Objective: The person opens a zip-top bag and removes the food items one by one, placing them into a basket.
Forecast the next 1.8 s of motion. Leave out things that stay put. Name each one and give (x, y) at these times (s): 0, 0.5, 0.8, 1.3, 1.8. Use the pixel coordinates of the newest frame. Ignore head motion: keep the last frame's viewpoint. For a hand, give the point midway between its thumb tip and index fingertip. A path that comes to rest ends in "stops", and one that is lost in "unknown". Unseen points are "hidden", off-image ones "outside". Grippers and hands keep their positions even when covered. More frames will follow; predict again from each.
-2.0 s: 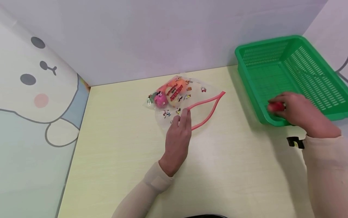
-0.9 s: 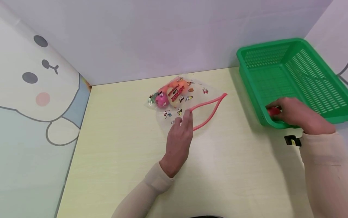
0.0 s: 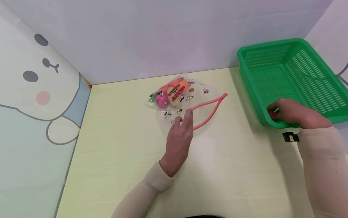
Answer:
right hand: (276, 117) (275, 113) (283, 110) (276, 108) (226, 120)

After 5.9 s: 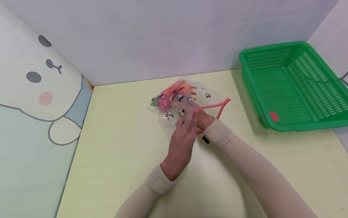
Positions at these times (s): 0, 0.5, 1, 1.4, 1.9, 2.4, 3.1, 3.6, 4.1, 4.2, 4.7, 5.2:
yellow potato: hidden hidden hidden (199, 120) (201, 122) (203, 123) (210, 121) (216, 121) (223, 119) (224, 119) (233, 115) (244, 109)

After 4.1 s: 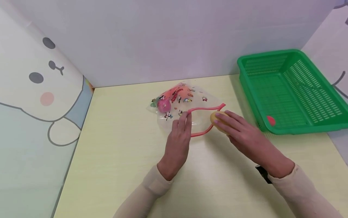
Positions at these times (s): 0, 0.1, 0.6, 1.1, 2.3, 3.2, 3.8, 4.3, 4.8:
yellow potato: (220, 121) (222, 120) (230, 117) (241, 111) (276, 102) (287, 101) (286, 104) (283, 106) (281, 109)
right hand: (224, 131) (226, 130) (236, 126) (246, 120) (279, 108) (289, 106) (289, 107) (285, 109) (283, 111)

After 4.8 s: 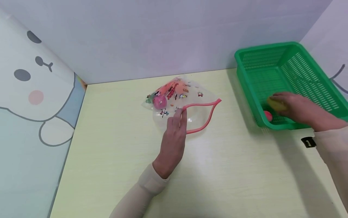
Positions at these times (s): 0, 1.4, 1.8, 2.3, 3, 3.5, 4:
right hand: (280, 106) (280, 101) (268, 99) (244, 106) (216, 119) (202, 128) (195, 122)

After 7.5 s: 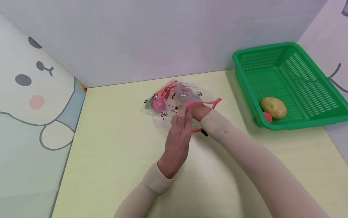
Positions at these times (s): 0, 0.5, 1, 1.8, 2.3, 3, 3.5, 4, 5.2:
orange toy bell pepper: hidden hidden (172, 101) hidden hidden (181, 109) (192, 114) (195, 115) (219, 114)
left hand: (188, 119) (189, 119) (188, 118) (187, 119) (185, 118) (184, 118) (185, 121) (185, 124) (184, 126)

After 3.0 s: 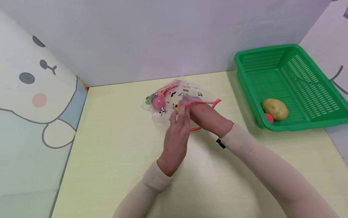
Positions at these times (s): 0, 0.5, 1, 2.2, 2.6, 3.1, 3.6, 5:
orange toy bell pepper: (183, 109) (193, 114) (196, 115) (221, 113) (242, 104) (263, 100) (278, 99) (304, 102)
left hand: (186, 118) (186, 121) (186, 124) stops
right hand: (184, 112) (188, 115) (195, 119) (224, 119) (241, 107) (267, 103) (285, 102) (308, 96)

